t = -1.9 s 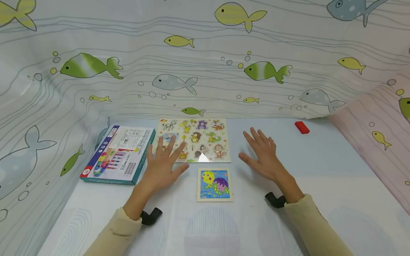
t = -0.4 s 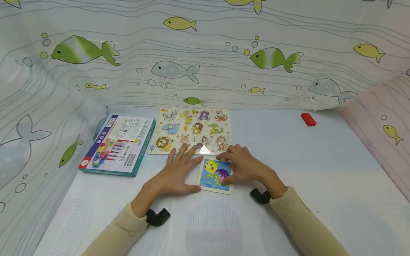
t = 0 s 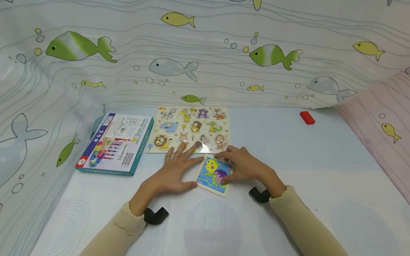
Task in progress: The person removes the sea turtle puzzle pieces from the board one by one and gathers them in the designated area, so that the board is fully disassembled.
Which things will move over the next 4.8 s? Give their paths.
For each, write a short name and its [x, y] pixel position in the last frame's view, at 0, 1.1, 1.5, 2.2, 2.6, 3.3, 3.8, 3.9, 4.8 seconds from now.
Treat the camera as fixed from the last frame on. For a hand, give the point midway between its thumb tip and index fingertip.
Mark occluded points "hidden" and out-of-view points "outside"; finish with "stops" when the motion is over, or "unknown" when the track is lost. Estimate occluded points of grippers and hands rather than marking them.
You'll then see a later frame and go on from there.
left hand: [197, 171] [202, 176] [203, 178] [202, 175] [203, 174] [202, 174] [204, 177] [204, 177] [204, 182]

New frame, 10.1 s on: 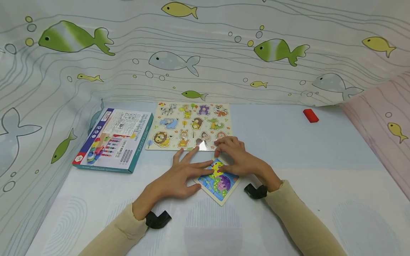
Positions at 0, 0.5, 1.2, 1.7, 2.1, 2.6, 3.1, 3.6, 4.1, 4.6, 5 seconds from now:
blue and yellow corner jigsaw piece: [217, 166] [216, 165] [216, 162] [219, 154] [239, 137] [246, 127] [246, 128] [245, 127] [245, 123] [244, 120] [243, 118]
right hand: [215, 165] [213, 165] [210, 162] [217, 151] [235, 134] [242, 125] [243, 129] [244, 127] [243, 122] [241, 119] [240, 117]

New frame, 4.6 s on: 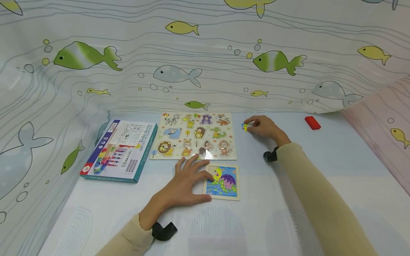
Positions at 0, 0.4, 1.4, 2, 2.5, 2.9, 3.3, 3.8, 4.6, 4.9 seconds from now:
right hand: [243, 126] [242, 125] [228, 155] [215, 171] [214, 172] [215, 173] [215, 171] [219, 170] [216, 169] [217, 167]

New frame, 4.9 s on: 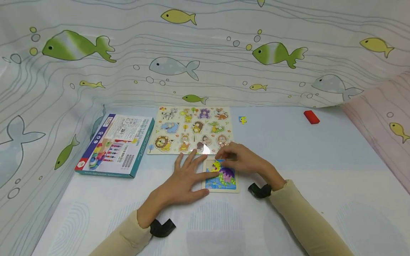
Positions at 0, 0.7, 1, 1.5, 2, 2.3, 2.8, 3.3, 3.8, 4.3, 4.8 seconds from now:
yellow and blue edge jigsaw piece: [218, 164] [219, 164] [219, 156] [227, 144] [250, 126] [255, 121] stops
right hand: [215, 163] [215, 165] [215, 158] [224, 143] [247, 124] [253, 120] [253, 119] [252, 120] [253, 120] [250, 123] [230, 155]

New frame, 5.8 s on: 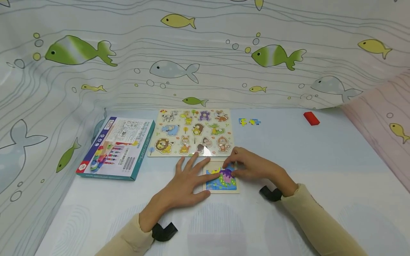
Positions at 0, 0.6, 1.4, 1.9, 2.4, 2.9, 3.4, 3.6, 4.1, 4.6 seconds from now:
blue and purple corner jigsaw piece: [230, 166] [230, 166] [229, 165] [228, 163] [232, 154] [257, 136] [267, 128] [267, 126] stops
right hand: [224, 173] [225, 173] [224, 169] [223, 166] [228, 157] [254, 137] [264, 129] [264, 127] stops

